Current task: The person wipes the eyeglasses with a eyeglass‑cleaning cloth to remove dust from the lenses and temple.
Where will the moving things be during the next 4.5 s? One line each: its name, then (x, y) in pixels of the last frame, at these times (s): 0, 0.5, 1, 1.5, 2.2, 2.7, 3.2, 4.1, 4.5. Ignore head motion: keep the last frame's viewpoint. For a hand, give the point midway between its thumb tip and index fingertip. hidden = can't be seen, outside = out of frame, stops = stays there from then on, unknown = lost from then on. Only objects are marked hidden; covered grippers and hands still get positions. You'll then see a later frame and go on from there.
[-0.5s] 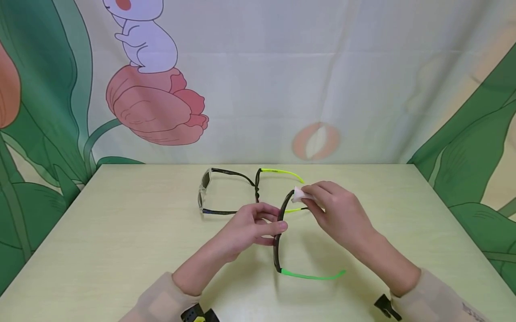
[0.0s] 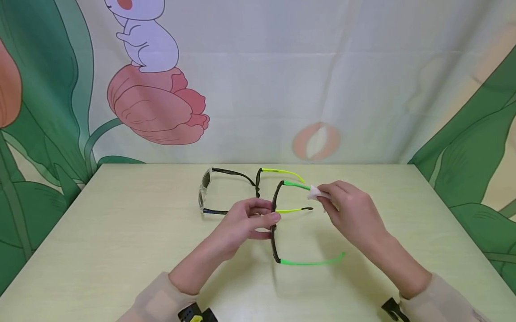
black sunglasses with green temples: (286, 222) (280, 213) (276, 208) (274, 204) (274, 202) (277, 204) (291, 200) (323, 183) (321, 186)
small white cleaning cloth: (315, 192) (326, 193) (323, 204) (306, 229) (292, 239) (293, 240) (305, 234) (331, 205) (329, 206)
left hand: (269, 205) (263, 199) (259, 195) (257, 192) (258, 191) (261, 193) (262, 197) (262, 214) (261, 221)
right hand: (306, 192) (316, 192) (311, 201) (297, 223) (286, 231) (284, 231) (296, 226) (317, 203) (316, 201)

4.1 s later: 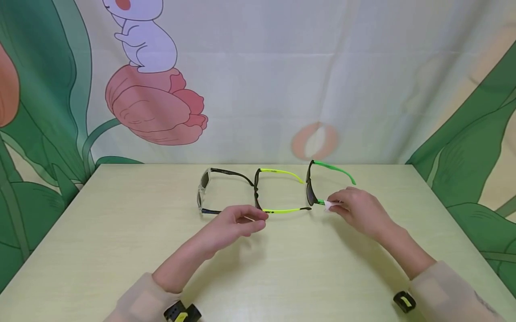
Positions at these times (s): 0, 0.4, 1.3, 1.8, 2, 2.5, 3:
small white cleaning cloth: (329, 205) (328, 206) (331, 202) (333, 202) (333, 198) (341, 189) hidden
left hand: (260, 214) (259, 221) stops
right hand: (315, 203) (314, 201) (317, 195) (319, 193) (320, 190) (327, 184) unknown

